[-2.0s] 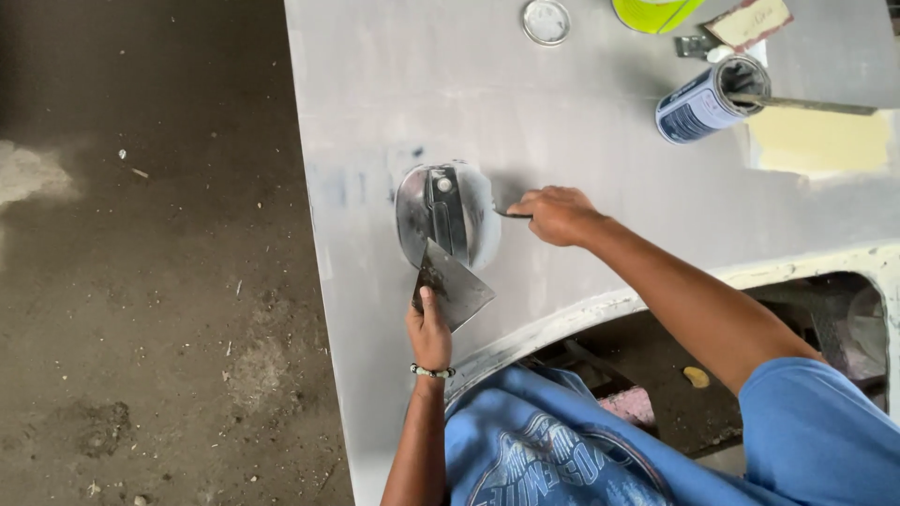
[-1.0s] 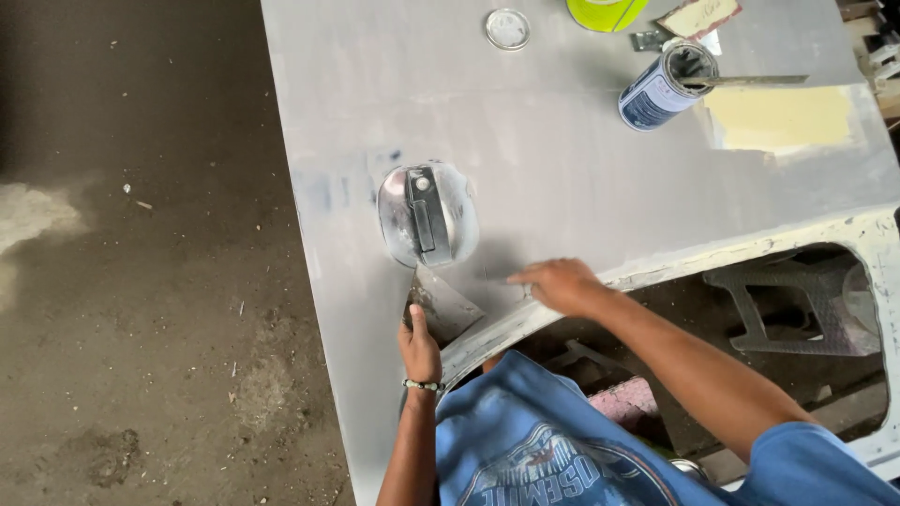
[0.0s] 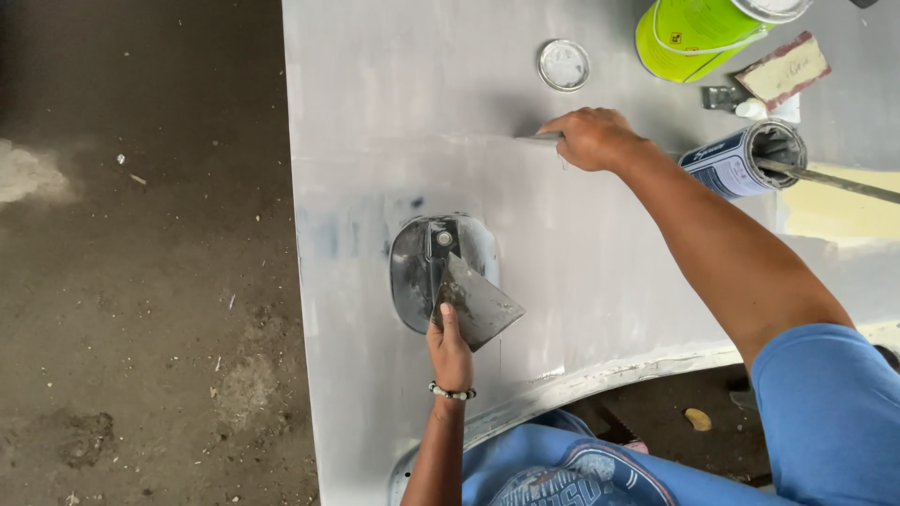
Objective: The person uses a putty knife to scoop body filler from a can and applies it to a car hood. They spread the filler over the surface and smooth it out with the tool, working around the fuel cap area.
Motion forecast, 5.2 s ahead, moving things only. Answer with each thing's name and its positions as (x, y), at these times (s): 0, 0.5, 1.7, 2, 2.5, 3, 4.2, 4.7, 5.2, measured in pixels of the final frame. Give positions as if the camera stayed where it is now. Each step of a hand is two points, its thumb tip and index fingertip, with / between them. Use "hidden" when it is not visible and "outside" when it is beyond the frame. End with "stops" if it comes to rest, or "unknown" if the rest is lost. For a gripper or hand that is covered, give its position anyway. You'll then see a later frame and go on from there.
wide metal scraper plate: (475, 302) (481, 295) (472, 358) (466, 377) (440, 389) (431, 393) (435, 351) (399, 264) (393, 254)
small putty knife blade: (541, 136) (537, 139) (550, 358) (549, 375) (533, 359) (507, 331) (518, 218) (455, 120) (448, 118)
left hand: (444, 307)/(462, 304) (450, 300)/(464, 286) (440, 360)/(455, 347) (436, 381)/(448, 367) (413, 394)/(426, 379) (401, 398)/(418, 386) (406, 356)/(417, 339) (388, 279)/(385, 266) (381, 268)/(377, 248)
right hand: (564, 142)/(543, 132) (562, 147)/(538, 140) (569, 374)/(545, 348) (573, 389)/(545, 362) (560, 375)/(533, 353) (533, 339)/(507, 323) (526, 222)/(510, 202) (473, 125)/(455, 119) (470, 123)/(450, 119)

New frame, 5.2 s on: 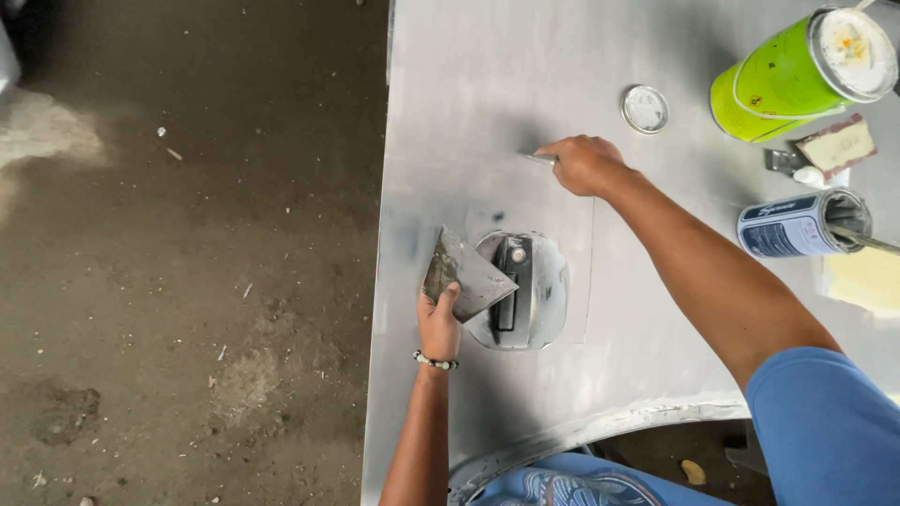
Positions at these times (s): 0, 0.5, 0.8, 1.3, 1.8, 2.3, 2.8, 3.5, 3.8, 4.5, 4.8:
wide metal scraper plate: (465, 275) (466, 273) (465, 277) (465, 280) (463, 281) (438, 291) (406, 294) (403, 291) (391, 295) (363, 313) (359, 316)
small putty knife blade: (541, 157) (538, 232) (541, 220) (495, 151) (489, 170) (481, 250) (459, 167) (427, 204) (410, 266) (399, 165) (388, 173)
left hand: (453, 287)/(449, 267) (453, 283)/(452, 268) (453, 285)/(453, 269) (452, 287)/(451, 268) (449, 290)/(447, 268) (425, 303)/(422, 287) (402, 310)/(395, 290) (396, 310)/(388, 287) (386, 313)/(380, 298) (360, 333)/(331, 315) (356, 332)/(330, 314)
right hand: (565, 167)/(540, 158) (560, 248)/(537, 225) (566, 233)/(539, 220) (517, 160)/(495, 150) (508, 181)/(484, 171) (501, 257)/(479, 238) (475, 176)/(459, 163) (446, 217)/(428, 203) (432, 269)/(410, 253) (417, 171)/(404, 158) (409, 183)/(388, 170)

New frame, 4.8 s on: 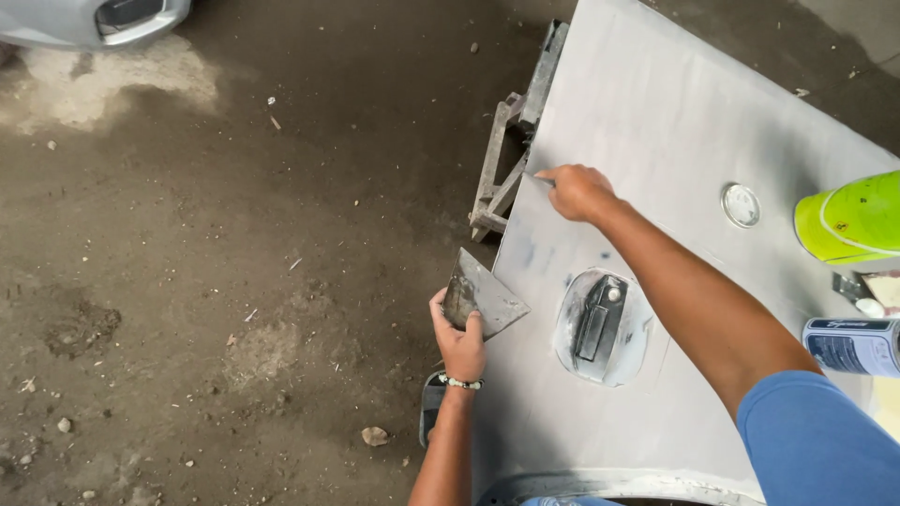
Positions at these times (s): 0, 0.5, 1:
wide metal scraper plate: (481, 297) (467, 296) (431, 306)
small putty knife blade: (540, 179) (501, 236) (490, 320)
left hand: (474, 310)/(453, 287) (460, 312)/(441, 293) (420, 325)/(402, 307)
right hand: (560, 192)/(537, 176) (532, 262)/(511, 243) (513, 331)/(488, 313)

